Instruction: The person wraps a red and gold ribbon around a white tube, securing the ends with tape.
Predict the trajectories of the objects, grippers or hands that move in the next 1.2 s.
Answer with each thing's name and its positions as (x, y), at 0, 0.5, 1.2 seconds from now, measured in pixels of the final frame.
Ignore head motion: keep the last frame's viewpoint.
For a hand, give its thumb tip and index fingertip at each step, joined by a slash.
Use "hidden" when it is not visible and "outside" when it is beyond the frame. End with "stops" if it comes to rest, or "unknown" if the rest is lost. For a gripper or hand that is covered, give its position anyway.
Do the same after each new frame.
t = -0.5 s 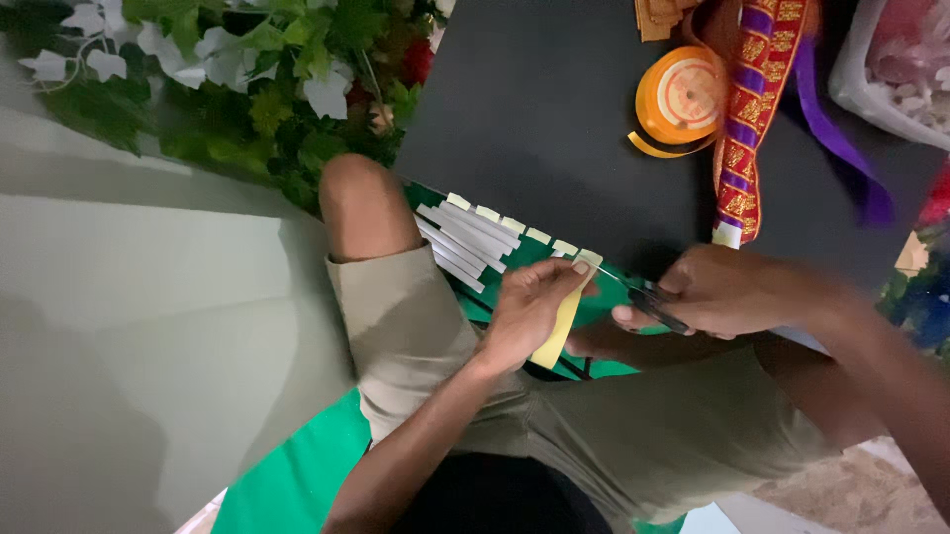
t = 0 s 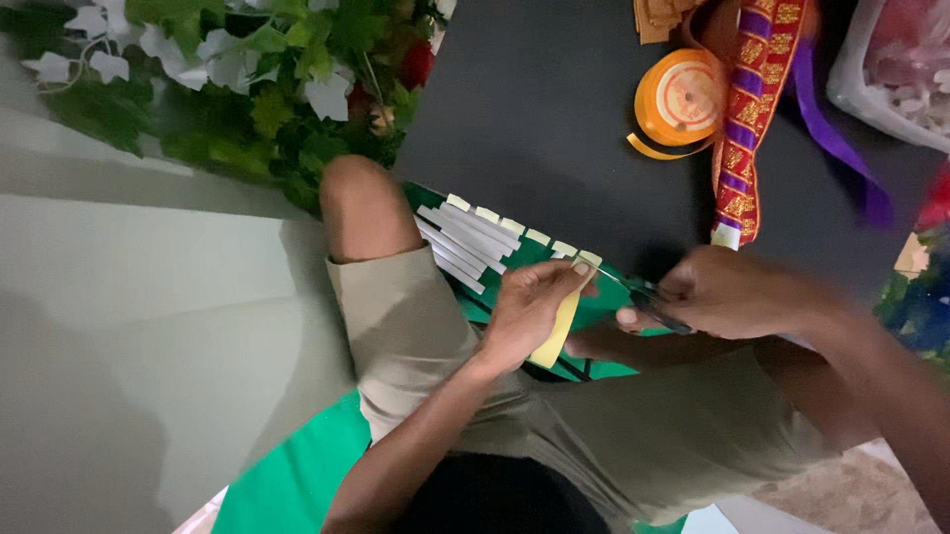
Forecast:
yellow tape roll: (558, 328) (542, 351) (405, 82)
black-handled scissors: (641, 297) (645, 316) (821, 230)
left hand: (587, 267)/(597, 289) (575, 292)/(585, 304) (497, 38)/(505, 15)
right hand: (612, 317)/(702, 314) (624, 344)/(713, 330) (794, 251)/(842, 279)

